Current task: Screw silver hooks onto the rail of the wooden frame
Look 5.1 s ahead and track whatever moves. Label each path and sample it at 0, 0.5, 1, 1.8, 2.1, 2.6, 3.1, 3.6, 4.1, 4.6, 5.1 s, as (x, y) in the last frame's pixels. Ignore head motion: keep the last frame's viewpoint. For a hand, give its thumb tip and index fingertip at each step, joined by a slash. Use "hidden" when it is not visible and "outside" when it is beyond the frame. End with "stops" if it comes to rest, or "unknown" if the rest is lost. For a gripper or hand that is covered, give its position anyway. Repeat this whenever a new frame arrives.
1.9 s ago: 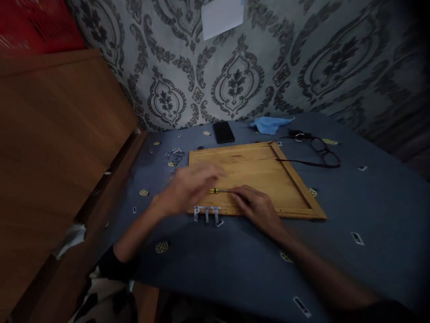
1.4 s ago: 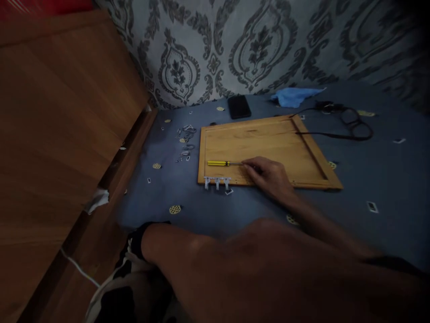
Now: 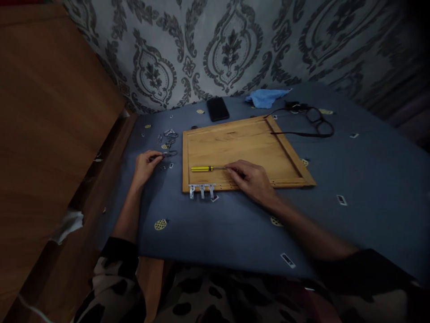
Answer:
silver hook: (169, 153) (181, 167) (213, 188) (213, 184) (217, 183) (219, 185) stops
left hand: (163, 157)/(164, 156) (185, 164)/(185, 165) (204, 179)/(211, 174) (220, 198)/(217, 180) (225, 201)/(219, 186) (223, 201)/(221, 187) (223, 202)/(221, 187) (222, 203)/(215, 178) (223, 201)/(217, 187) (226, 200)/(221, 187) (225, 201)/(221, 187)
right hand: (229, 170)/(222, 170) (219, 174)/(214, 174) (216, 193)/(220, 195) (216, 198)/(220, 202) (218, 197)/(221, 203) (219, 197)/(222, 206) (231, 194)/(223, 192) (233, 200)/(219, 193) (233, 200)/(219, 194) (234, 200)/(220, 195) (229, 200)/(220, 196)

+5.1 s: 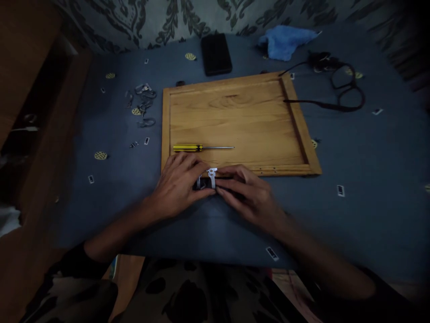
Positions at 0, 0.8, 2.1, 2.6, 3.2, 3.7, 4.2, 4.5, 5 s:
right hand: (219, 190)/(207, 185) (216, 181)/(223, 189) (207, 183)/(214, 195) (226, 186)/(215, 178) (226, 189)/(209, 181) (225, 190)/(210, 189) stops

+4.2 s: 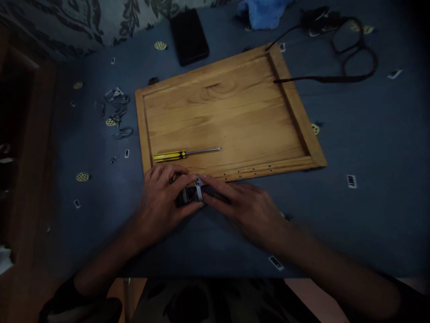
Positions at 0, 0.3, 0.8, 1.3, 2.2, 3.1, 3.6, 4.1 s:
right hand: (216, 197)/(200, 197) (217, 198)/(200, 198) (217, 197)/(198, 195) (218, 198)/(197, 194) (216, 197)/(202, 197) (220, 194)/(197, 193) (220, 195)/(196, 195) (216, 189)/(193, 188)

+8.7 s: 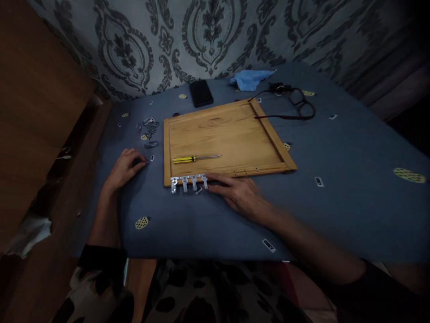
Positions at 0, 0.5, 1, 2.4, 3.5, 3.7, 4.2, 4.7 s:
small screw: (147, 162) (203, 173) hidden (205, 176) hidden hidden (204, 175) (204, 175)
left hand: (145, 162)/(145, 164) (202, 171)/(198, 173) (205, 172)/(200, 176) (207, 188)/(204, 166) (205, 173)/(205, 174) (203, 172)/(204, 174) (201, 172)/(204, 167) (208, 190)/(206, 164)

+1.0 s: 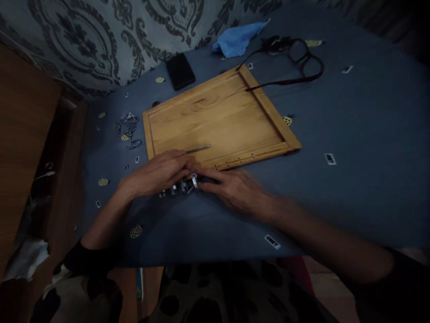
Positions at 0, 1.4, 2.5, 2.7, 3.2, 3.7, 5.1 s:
left hand: (191, 169)/(188, 173) (195, 187)/(188, 163) (192, 169)/(194, 170) (191, 169)/(192, 170) (187, 170)/(191, 163) (199, 188)/(192, 160) (200, 188)/(188, 163)
right hand: (211, 185)/(196, 186) (209, 186)/(192, 186) (212, 185)/(195, 187) (212, 185)/(194, 186) (211, 185)/(193, 186) (210, 185)/(192, 186) (187, 150)/(185, 150)

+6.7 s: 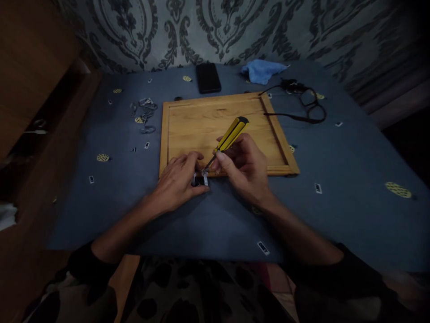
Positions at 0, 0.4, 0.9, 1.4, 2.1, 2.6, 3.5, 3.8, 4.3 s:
yellow and black screwdriver: (225, 144) (221, 145) (220, 150) (217, 148) (222, 150) (228, 149) (225, 150) (230, 149) (236, 149)
left hand: (205, 186)/(204, 163) (206, 187)/(205, 163) (206, 185)/(202, 172) stops
right hand: (214, 153)/(218, 146) (206, 156)/(213, 145) (210, 157)/(209, 152) (211, 155)/(207, 147) (209, 160)/(216, 152) (213, 157)/(226, 152) (216, 160)/(218, 153) (216, 160)/(222, 149) (219, 157)/(231, 154)

